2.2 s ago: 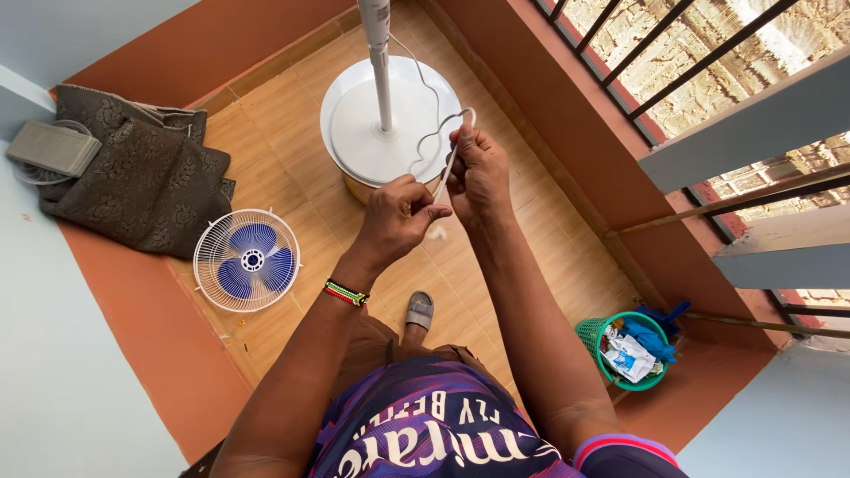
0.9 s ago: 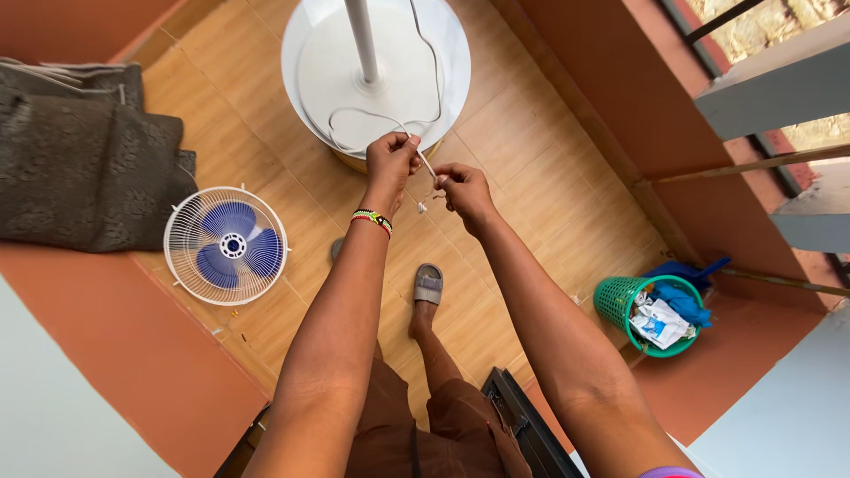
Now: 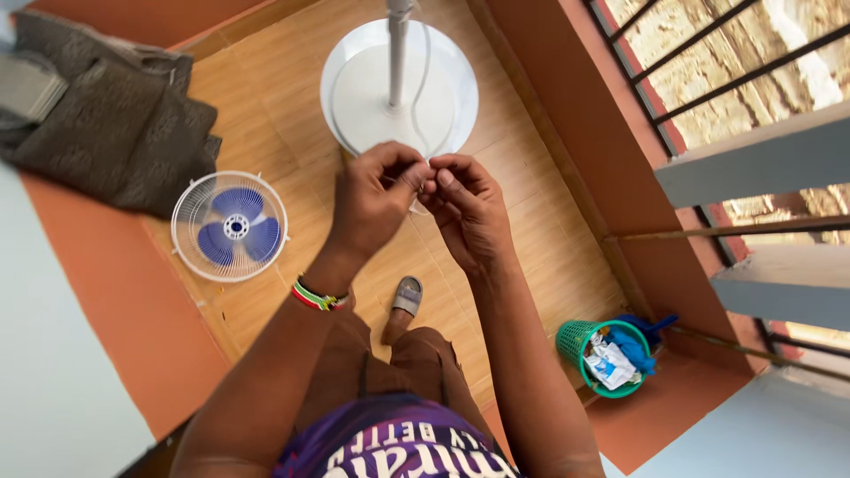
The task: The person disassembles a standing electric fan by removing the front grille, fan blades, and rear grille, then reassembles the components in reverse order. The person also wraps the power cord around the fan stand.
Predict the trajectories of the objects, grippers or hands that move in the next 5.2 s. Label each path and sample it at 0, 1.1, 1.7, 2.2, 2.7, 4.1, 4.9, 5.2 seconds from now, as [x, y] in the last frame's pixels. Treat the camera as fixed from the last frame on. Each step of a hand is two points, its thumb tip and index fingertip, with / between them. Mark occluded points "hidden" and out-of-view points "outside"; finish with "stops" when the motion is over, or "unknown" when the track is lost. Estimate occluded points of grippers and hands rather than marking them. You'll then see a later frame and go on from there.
white pedestal fan stand with round base: [398, 27] [398, 27] [398, 27] [398, 27] [398, 27] [572, 112] [485, 211] [481, 212]
white power cord with plug: [422, 149] [164, 461] [164, 461] [164, 461] [164, 461] [542, 186] [464, 216] [460, 213]
thin black twist tie: [426, 179] outside outside outside hidden hidden hidden hidden
left hand: [423, 164]/[424, 168] outside outside outside [344, 192]/[330, 164] outside [434, 148]/[432, 156] [430, 153]/[430, 162]
right hand: [446, 172]/[439, 163] outside outside outside [405, 165]/[417, 156] [562, 142]/[590, 121] [497, 229]/[514, 227] [492, 229]/[508, 226]

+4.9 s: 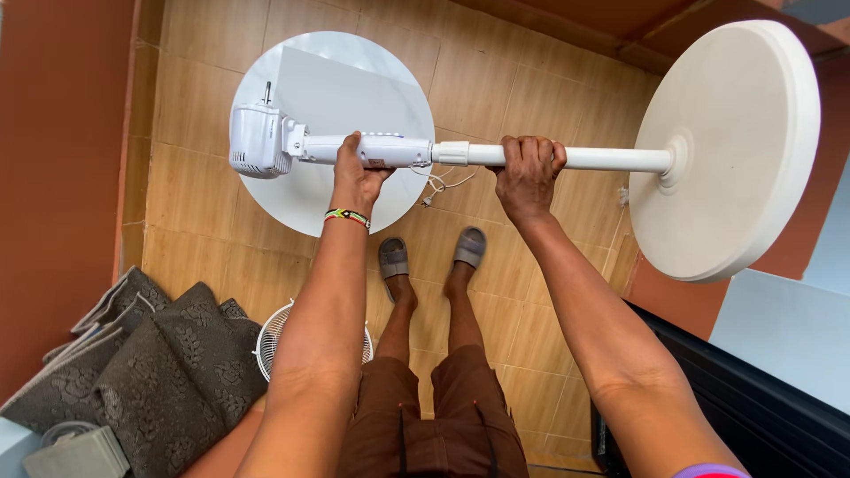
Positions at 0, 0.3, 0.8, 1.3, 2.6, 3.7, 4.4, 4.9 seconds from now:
white pedestal fan stand with round base: [458, 154] [457, 160] [456, 157] [450, 146] [456, 124] [426, 157] [419, 159] [405, 192]
white power cord with plug: [442, 183] [437, 179] [450, 184] [459, 181] [417, 238] stops
white ribbed plastic locking nut: hidden hidden hidden hidden hidden [684, 185] [670, 202] [625, 274]
left hand: [354, 135]/[362, 138] [358, 138]/[369, 142] [413, 140]/[391, 142] [614, 163]/[630, 139] [671, 255]/[686, 172] [692, 272]/[698, 208] [662, 309]/[704, 239] [591, 319]/[673, 263]
right hand: [488, 161]/[504, 145] [484, 160]/[498, 144] [494, 156]/[500, 140] [505, 149]/[505, 132] [699, 166]/[737, 99] [682, 186]/[691, 167] [657, 204]/[676, 196] [602, 295]/[619, 265]

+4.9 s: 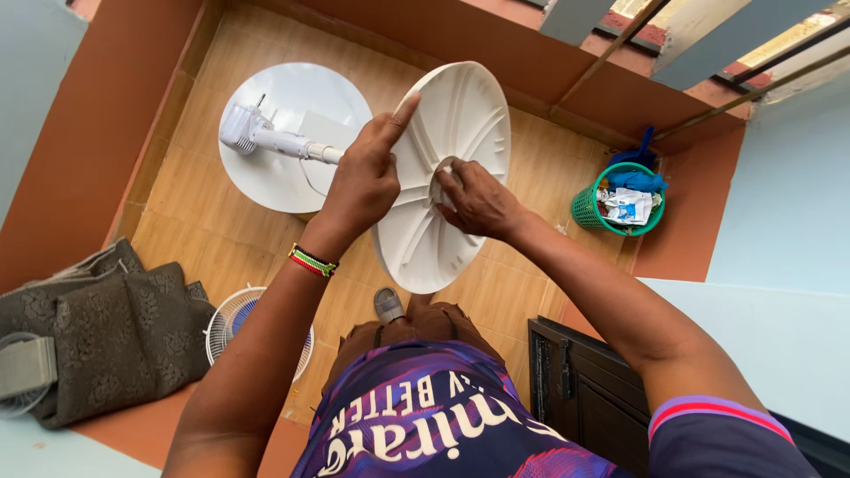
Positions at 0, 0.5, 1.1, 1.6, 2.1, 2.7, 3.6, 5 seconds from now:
white pedestal fan stand with round base: [323, 153] [315, 151] [322, 138] [325, 144] [309, 159] [301, 153] [305, 141] [297, 167]
white ribbed plastic locking nut: [448, 182] [440, 178] [420, 149] [421, 158] [423, 162] [419, 162] [421, 157] [407, 174]
left hand: [388, 160]/[414, 97] [380, 137]/[402, 99] [331, 129]/[346, 75] [325, 144]/[338, 92] [330, 158]/[338, 106] [326, 163]/[337, 109] [328, 163]/[334, 109] [308, 170]/[318, 121]
right hand: [438, 206]/[438, 168] [448, 172]/[463, 153] [431, 154]/[433, 134] [435, 181]/[408, 179] [416, 147]/[435, 155] [433, 163]/[437, 127] [424, 149]/[444, 125] [415, 203]/[391, 172]

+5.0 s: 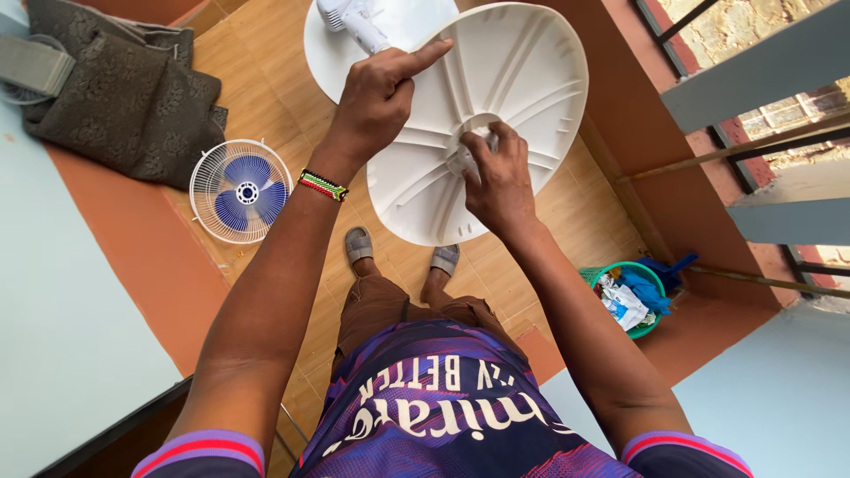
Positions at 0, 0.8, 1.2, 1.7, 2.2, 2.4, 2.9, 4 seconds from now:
white pedestal fan stand with round base: [396, 69] [389, 61] [393, 57] [393, 58] [399, 60] [405, 55] [399, 57] [484, 85]
white ribbed plastic locking nut: [479, 143] [483, 141] [491, 138] [491, 141] [487, 144] [499, 140] [497, 134] [608, 158]
left hand: [402, 78]/[447, 39] [406, 74]/[451, 35] [415, 79]/[457, 37] [420, 82]/[465, 41] [421, 83]/[466, 42] [423, 81]/[467, 35] [424, 86]/[471, 44] [546, 220]/[543, 176]
right hand: [466, 174]/[469, 132] [469, 158]/[506, 120] [488, 125]/[506, 144] [491, 168]/[478, 138] [490, 178]/[472, 161] [496, 145]/[535, 117] [487, 164]/[487, 132] [584, 153]/[597, 148]

